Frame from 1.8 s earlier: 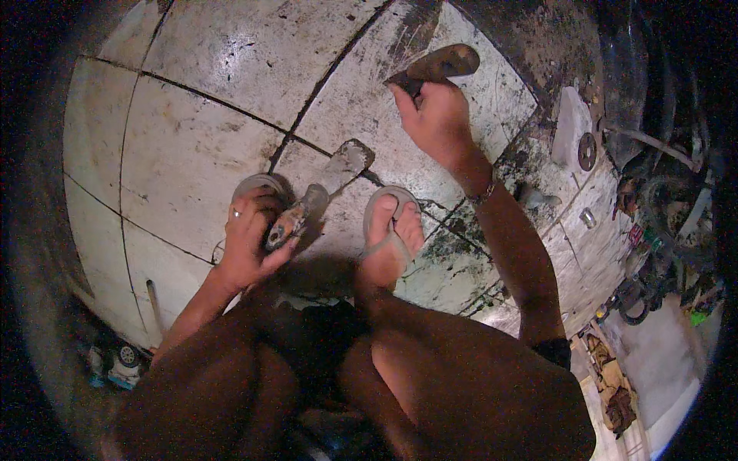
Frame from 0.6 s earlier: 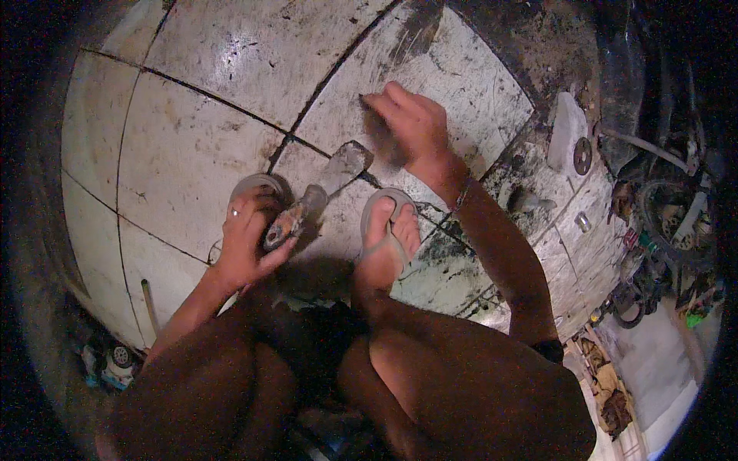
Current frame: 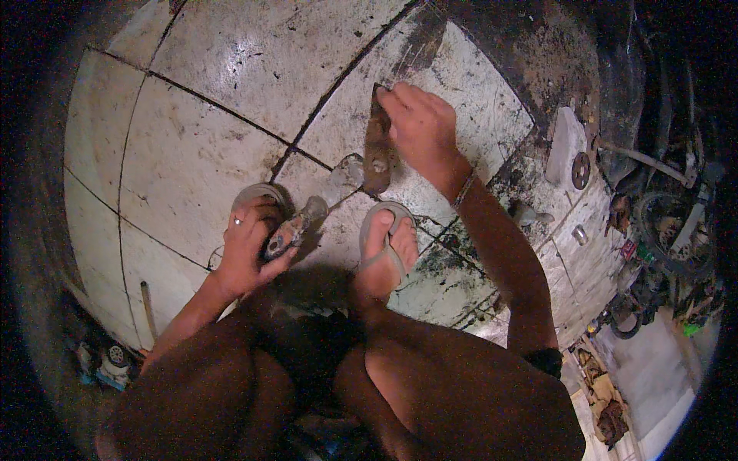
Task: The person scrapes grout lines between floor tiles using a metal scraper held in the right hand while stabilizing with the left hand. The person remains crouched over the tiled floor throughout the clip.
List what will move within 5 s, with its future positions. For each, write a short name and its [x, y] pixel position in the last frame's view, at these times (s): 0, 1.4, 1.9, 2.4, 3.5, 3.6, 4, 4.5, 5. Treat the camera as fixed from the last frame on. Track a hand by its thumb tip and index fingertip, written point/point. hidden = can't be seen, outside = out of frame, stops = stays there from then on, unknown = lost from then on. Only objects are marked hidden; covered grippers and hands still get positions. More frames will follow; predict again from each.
rusty scraper with brown wooden handle: [378, 138] [404, 117] [491, 65] [415, 179] [396, 146] [374, 168] [420, 101] [456, 97] [448, 104]
right hand: [397, 104]/[390, 86] [407, 101]/[388, 82] [458, 63]/[462, 48] [399, 156]/[386, 137] [387, 130]/[374, 110] [394, 126]/[387, 107] [390, 102]/[392, 95] [414, 119]/[421, 117] [483, 149]/[486, 128]

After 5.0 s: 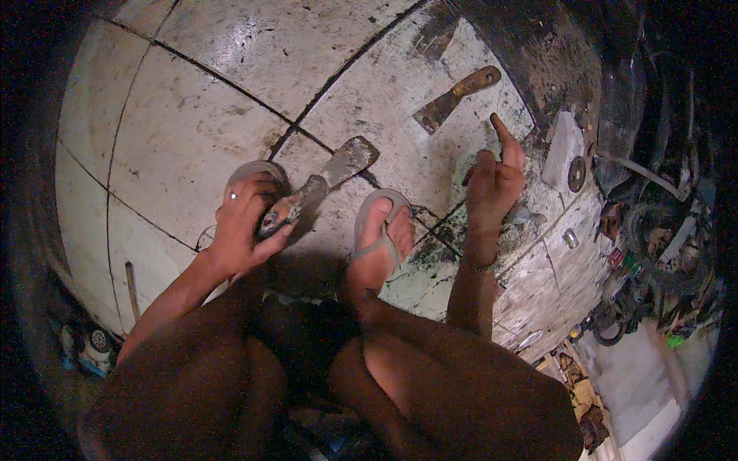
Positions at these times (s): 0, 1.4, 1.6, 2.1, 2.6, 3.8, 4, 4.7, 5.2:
rusty scraper with brown wooden handle: [454, 97] [439, 62] [442, 60] [437, 55] [440, 46] [437, 43] [441, 43] [420, 48] [472, 76]
right hand: [485, 143]/[490, 124] [415, 81]/[426, 74] [419, 76]/[432, 73] [418, 73]/[435, 72] [416, 74]/[434, 67] [411, 73]/[431, 63] [412, 73]/[431, 62] [402, 80]/[417, 80] [436, 94]/[451, 102]

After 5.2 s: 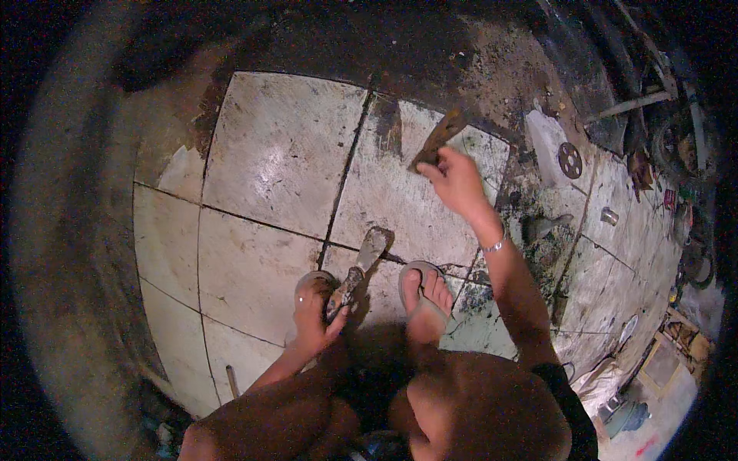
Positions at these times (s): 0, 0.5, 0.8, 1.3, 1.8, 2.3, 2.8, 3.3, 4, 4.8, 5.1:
rusty scraper with brown wooden handle: [436, 141] [412, 181] [399, 191] [387, 211] [384, 198] [411, 151] [425, 124] [433, 114] [427, 100] [429, 98] [419, 107]
gray putty-crusted scraper: [357, 272] [357, 272] [353, 272] [312, 262] [313, 263] [321, 268] [359, 274] [357, 269] stops
left hand: [346, 308]/[333, 289] [341, 309]/[330, 286] [337, 307]/[323, 285] [310, 307]/[297, 287] [310, 306]/[297, 287] [311, 311]/[297, 291] [342, 312]/[331, 285] [344, 308]/[329, 286] stops
right hand: [415, 173]/[432, 171] [410, 201]/[420, 195] [398, 205]/[414, 201] [386, 229]/[399, 226] [373, 220]/[388, 219] [395, 176]/[409, 179] [410, 152]/[425, 148] [417, 151]/[429, 145] [406, 138]/[413, 132] [413, 133]/[427, 126] [413, 132]/[427, 124]

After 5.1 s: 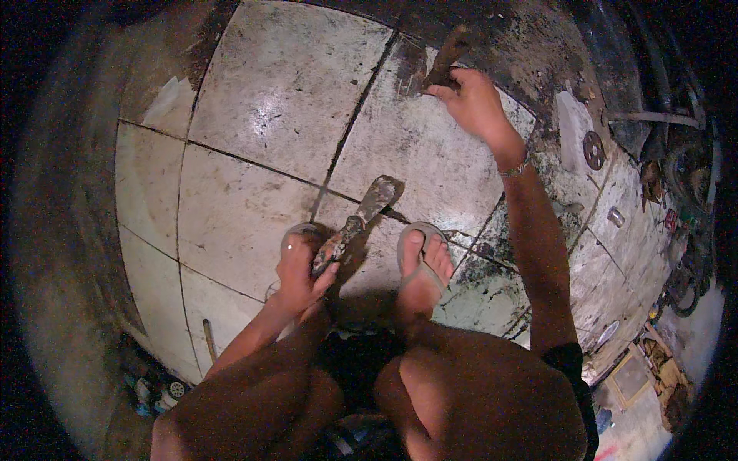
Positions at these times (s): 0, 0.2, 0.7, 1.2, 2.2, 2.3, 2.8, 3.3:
rusty scraper with brown wooden handle: [445, 59] [445, 61] [454, 60] [454, 59] [443, 57] [439, 61] [440, 52] [445, 44]
right hand: [435, 84]/[451, 79] [432, 88]/[445, 80] [434, 88]/[448, 82] [435, 87]/[455, 84] [424, 91]/[439, 85] [425, 88]/[440, 83] [427, 87]/[443, 78] [427, 78]/[442, 65]

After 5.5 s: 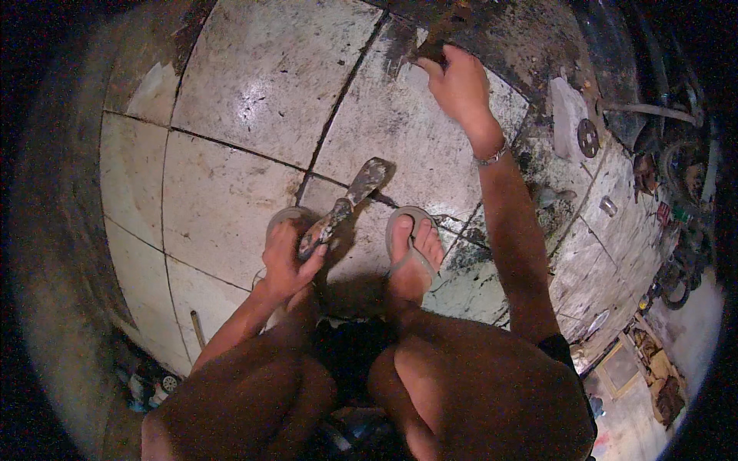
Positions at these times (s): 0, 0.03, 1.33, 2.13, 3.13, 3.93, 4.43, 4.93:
rusty scraper with brown wooden handle: [441, 31] [438, 36] [444, 28] [445, 26] [445, 24] [441, 31] [453, 27] [417, 39]
right hand: [415, 70]/[430, 64] [414, 71]/[429, 65] [423, 58]/[438, 51] [420, 51]/[441, 42] [423, 49]/[442, 35] [430, 50]/[453, 40] [436, 48]/[454, 40] [411, 66]/[426, 60]

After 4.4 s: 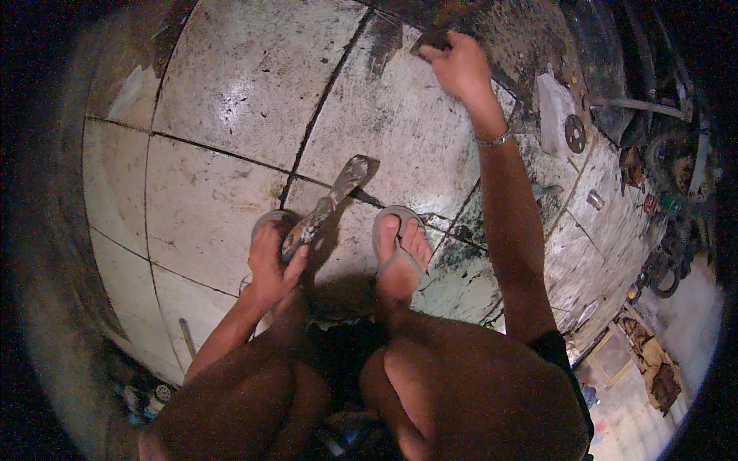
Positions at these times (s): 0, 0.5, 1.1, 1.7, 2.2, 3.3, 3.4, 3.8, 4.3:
rusty scraper with brown wooden handle: [439, 27] [402, 39] [408, 36] [429, 45] [450, 39] [431, 33] [440, 28] [436, 27] [441, 21]
right hand: [422, 48]/[440, 39] [395, 66]/[411, 60] [394, 60]/[411, 58] [399, 75]/[408, 68] [411, 55]/[428, 59] [406, 49]/[430, 57] stops

